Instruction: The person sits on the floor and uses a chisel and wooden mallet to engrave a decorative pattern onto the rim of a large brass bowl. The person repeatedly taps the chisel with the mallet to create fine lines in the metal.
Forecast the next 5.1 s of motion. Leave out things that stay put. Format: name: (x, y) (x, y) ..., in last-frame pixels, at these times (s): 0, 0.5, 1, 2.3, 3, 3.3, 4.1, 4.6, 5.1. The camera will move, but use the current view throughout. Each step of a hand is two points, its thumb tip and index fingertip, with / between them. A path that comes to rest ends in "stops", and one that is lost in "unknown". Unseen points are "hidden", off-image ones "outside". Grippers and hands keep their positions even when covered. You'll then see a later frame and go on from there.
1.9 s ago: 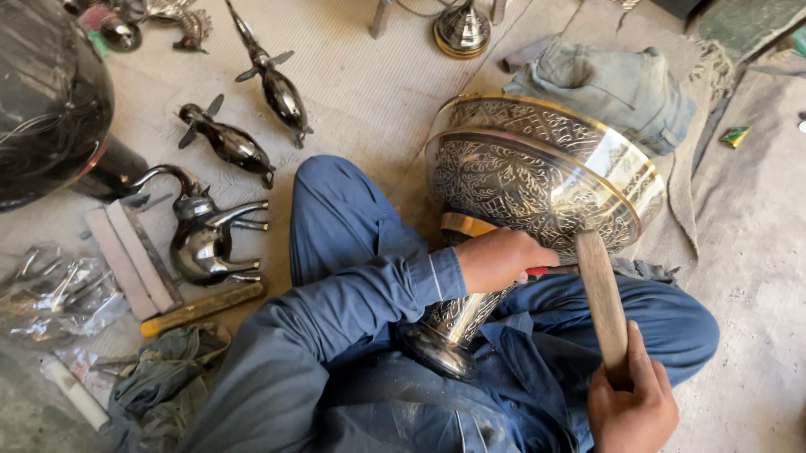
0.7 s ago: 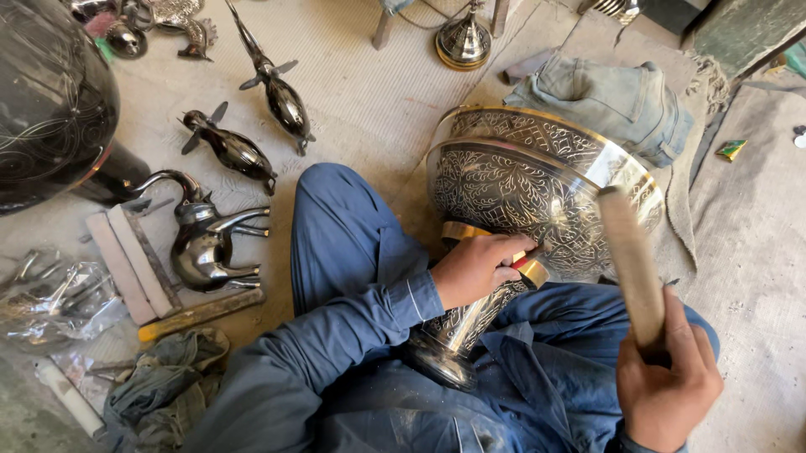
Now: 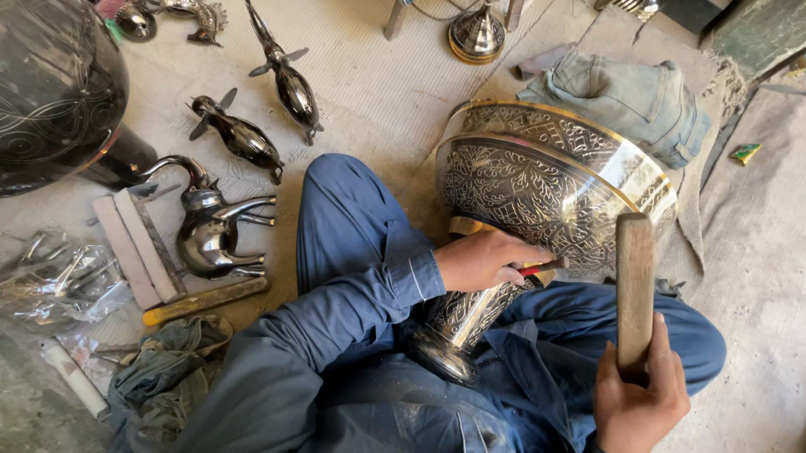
wooden stick mallet: (635, 315) (612, 317) (616, 299) (598, 291) (640, 320) (608, 341) (620, 337) (630, 334) (644, 325)
small red-banded chisel: (536, 268) (536, 269) (524, 261) (476, 268) (534, 269) (541, 289) (539, 282) (544, 280) (518, 265)
left hand: (524, 286)/(552, 255) (524, 283)/(552, 255) (516, 279)/(533, 245) (490, 276)/(478, 262) (519, 289)/(549, 257) (522, 306)/(551, 285) (529, 298)/(566, 269) (531, 295)/(559, 271) (517, 284)/(528, 252)
right hand: (612, 353)/(650, 318) (616, 352)/(652, 318) (633, 332)/(631, 289) (593, 294)/(548, 240) (652, 374)/(661, 327) (611, 386)/(648, 354) (620, 380)/(657, 347) (621, 374)/(653, 341) (621, 364)/(660, 330)

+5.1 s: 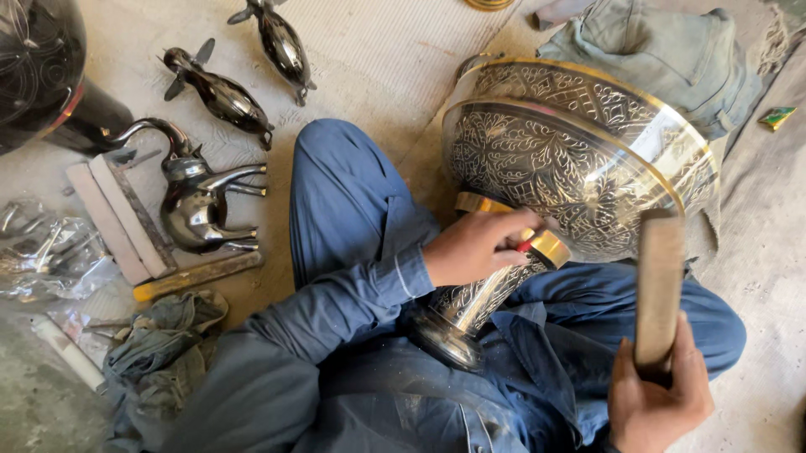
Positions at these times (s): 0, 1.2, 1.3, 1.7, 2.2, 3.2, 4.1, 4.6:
wooden stick mallet: (657, 308) (650, 330) (619, 330) (640, 329) (629, 329) (661, 284) (594, 232) (617, 248)
small red-banded chisel: (528, 243) (546, 268) (546, 274) (544, 270) (538, 259) (532, 246) (485, 237) (515, 237)
left hand: (525, 263)/(539, 229) (524, 285)/(564, 260) (527, 290)/(567, 268) (524, 289)/(563, 262) (525, 276)/(563, 247) (519, 268)/(544, 232) (495, 253)/(484, 241) (512, 257)/(521, 219)
right hand: (629, 346)/(674, 315) (626, 370)/(663, 339) (613, 370)/(657, 349) (614, 370)/(658, 342) (604, 359)/(651, 337) (638, 325)/(673, 286) (612, 250)/(569, 196) (653, 284)/(643, 239)

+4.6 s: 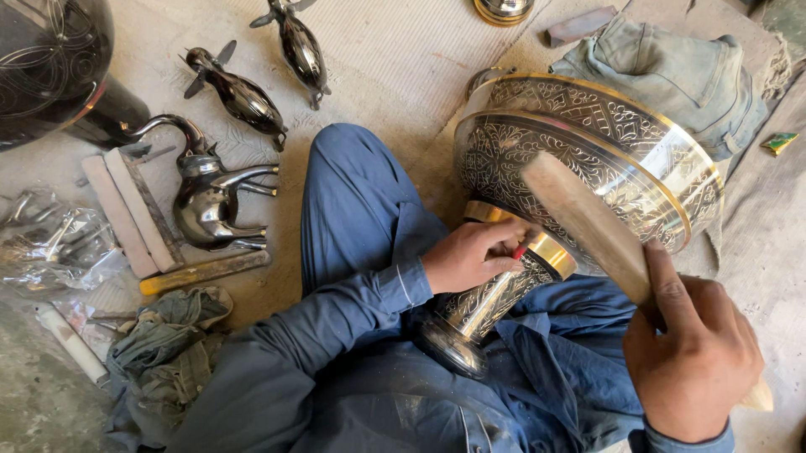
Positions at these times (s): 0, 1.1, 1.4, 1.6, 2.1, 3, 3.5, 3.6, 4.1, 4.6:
wooden stick mallet: (623, 262) (626, 313) (630, 309) (638, 296) (656, 283) (649, 332) (635, 313) (660, 306) (650, 257) (621, 281)
small red-banded chisel: (521, 248) (541, 260) (543, 260) (535, 252) (484, 209) (562, 264) (559, 256) (554, 251) (530, 233) (497, 245)
left hand: (517, 267)/(527, 230) (529, 279)/(554, 247) (531, 279)/(565, 246) (529, 267)/(551, 236) (492, 229)/(485, 211) (546, 283)/(594, 258) (546, 277)/(578, 249) (545, 269)/(573, 243) (532, 252)/(530, 231) (514, 258)/(497, 246)
right hand: (657, 298)/(649, 254) (638, 358)/(664, 320) (652, 358)/(677, 313) (655, 342)/(679, 297) (624, 320)/(671, 286) (598, 359)/(634, 351) (634, 368)/(671, 325) (652, 361)/(687, 319) (686, 313)/(673, 246) (634, 292)/(598, 234)

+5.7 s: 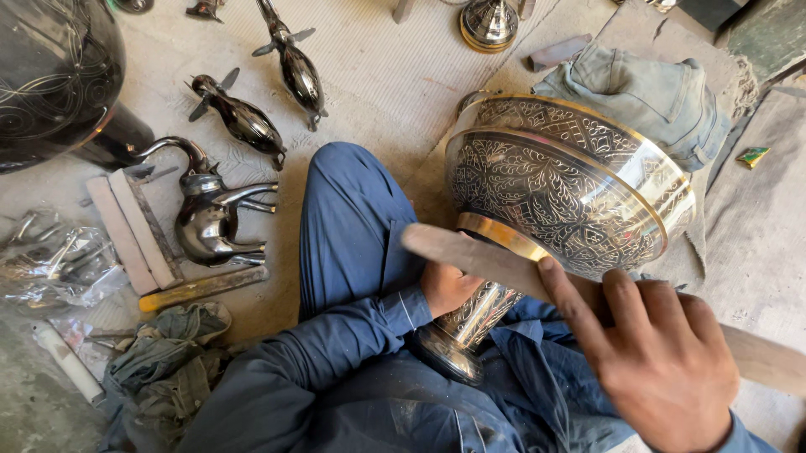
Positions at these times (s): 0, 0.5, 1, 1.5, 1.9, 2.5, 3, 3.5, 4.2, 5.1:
wooden stick mallet: (598, 302) (624, 295) (620, 330) (613, 345) (633, 352) (616, 277) (610, 273) (617, 270) (645, 312) (657, 293)
small red-banded chisel: hidden (512, 253) (555, 277) (559, 284) (561, 284) (493, 239) (497, 247) (498, 245) (540, 262) (538, 254)
left hand: (488, 267)/(485, 250) (519, 266)/(509, 253) (535, 292)/(551, 272) (536, 294)/(583, 282) (539, 296)/(578, 283) (506, 254)/(492, 239) (509, 260)/(497, 244) (509, 261)/(498, 247) (529, 282)/(565, 254) (529, 274)/(544, 248)
right hand: (595, 302)/(548, 255) (678, 329)/(649, 271) (613, 384)/(653, 350) (590, 386)/(639, 363) (596, 386)/(653, 366) (634, 324)/(655, 280) (626, 284)/(581, 231) (633, 280)/(597, 232) (645, 362)/(675, 323) (653, 346)/(676, 300)

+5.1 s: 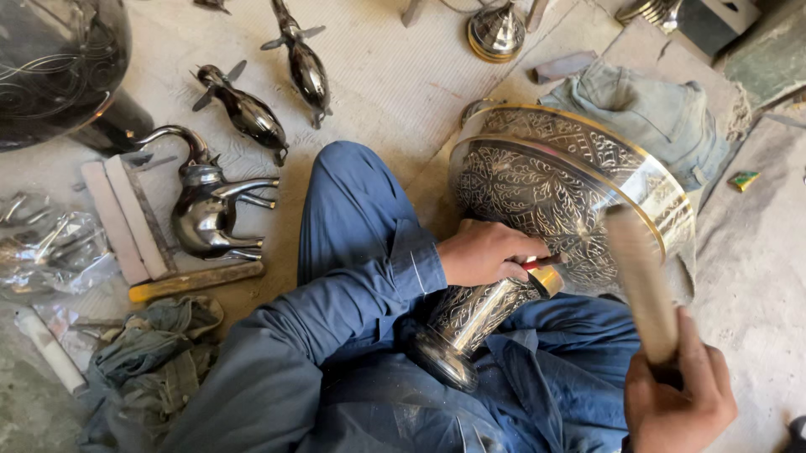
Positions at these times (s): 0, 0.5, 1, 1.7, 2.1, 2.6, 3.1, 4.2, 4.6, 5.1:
wooden stick mallet: (651, 308) (626, 256) (618, 275) (612, 273) (612, 292) (635, 289) (632, 298) (639, 332) (626, 307) (607, 248)
small red-banded chisel: (535, 264) (505, 244) (492, 248) (493, 255) (489, 257) (515, 255) (509, 250) (544, 283) (533, 269) (487, 251)
left hand: (526, 283)/(542, 259) (512, 262)/(504, 251) (506, 264)/(488, 255) (505, 269)/(494, 253) (504, 269)/(488, 255) (519, 274)/(529, 246) (517, 268)/(513, 247) (525, 298)/(559, 275) (525, 288)/(542, 262) (498, 267)/(486, 256)
right hand: (645, 361)/(669, 316) (651, 288)/(635, 237) (625, 273)/(592, 219) (630, 289)/(587, 235) (616, 294)/(576, 242) (655, 300)/(645, 259) (657, 325)/(641, 273) (617, 363)/(654, 332) (632, 347)/(652, 307) (630, 279)/(601, 221)

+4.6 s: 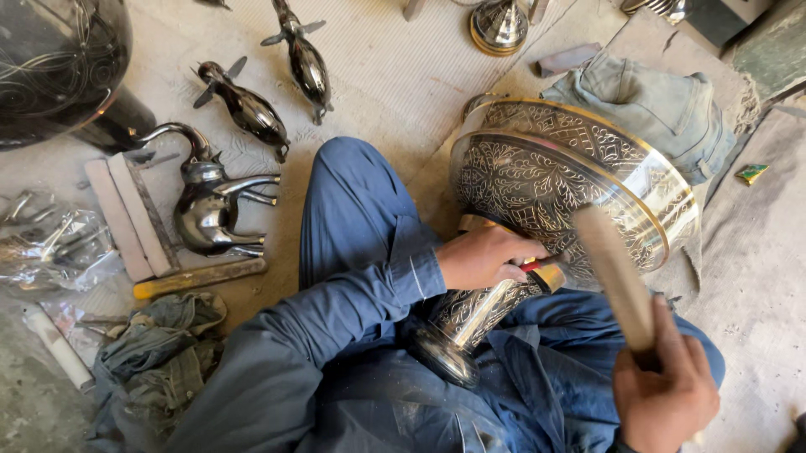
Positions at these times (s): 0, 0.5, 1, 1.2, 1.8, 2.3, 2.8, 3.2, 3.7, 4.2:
wooden stick mallet: (630, 302) (609, 243) (596, 273) (572, 263) (630, 309) (646, 373) (614, 368) (602, 357) (604, 358) (584, 363)
small red-banded chisel: (535, 264) (488, 247) (479, 254) (478, 256) (540, 277) (539, 288) (541, 289) (539, 290) (537, 286) (533, 233)
left hand: (527, 283)/(544, 258) (499, 263)/(488, 251) (494, 266)/(479, 259) (495, 269)/(479, 256) (524, 295)/(557, 268) (518, 303)/(557, 288) (520, 303)/(556, 285) (518, 302)/(552, 286) (514, 298)/(547, 280) (519, 248)/(539, 232)
right hand: (636, 343)/(656, 302) (633, 274)/(603, 215) (591, 272)/(551, 214) (593, 277)/(556, 218) (625, 351)/(661, 315) (597, 400)/(650, 392) (594, 397)/(607, 386) (599, 402)/(629, 375) (601, 400)/(622, 376) (563, 396)/(596, 371)

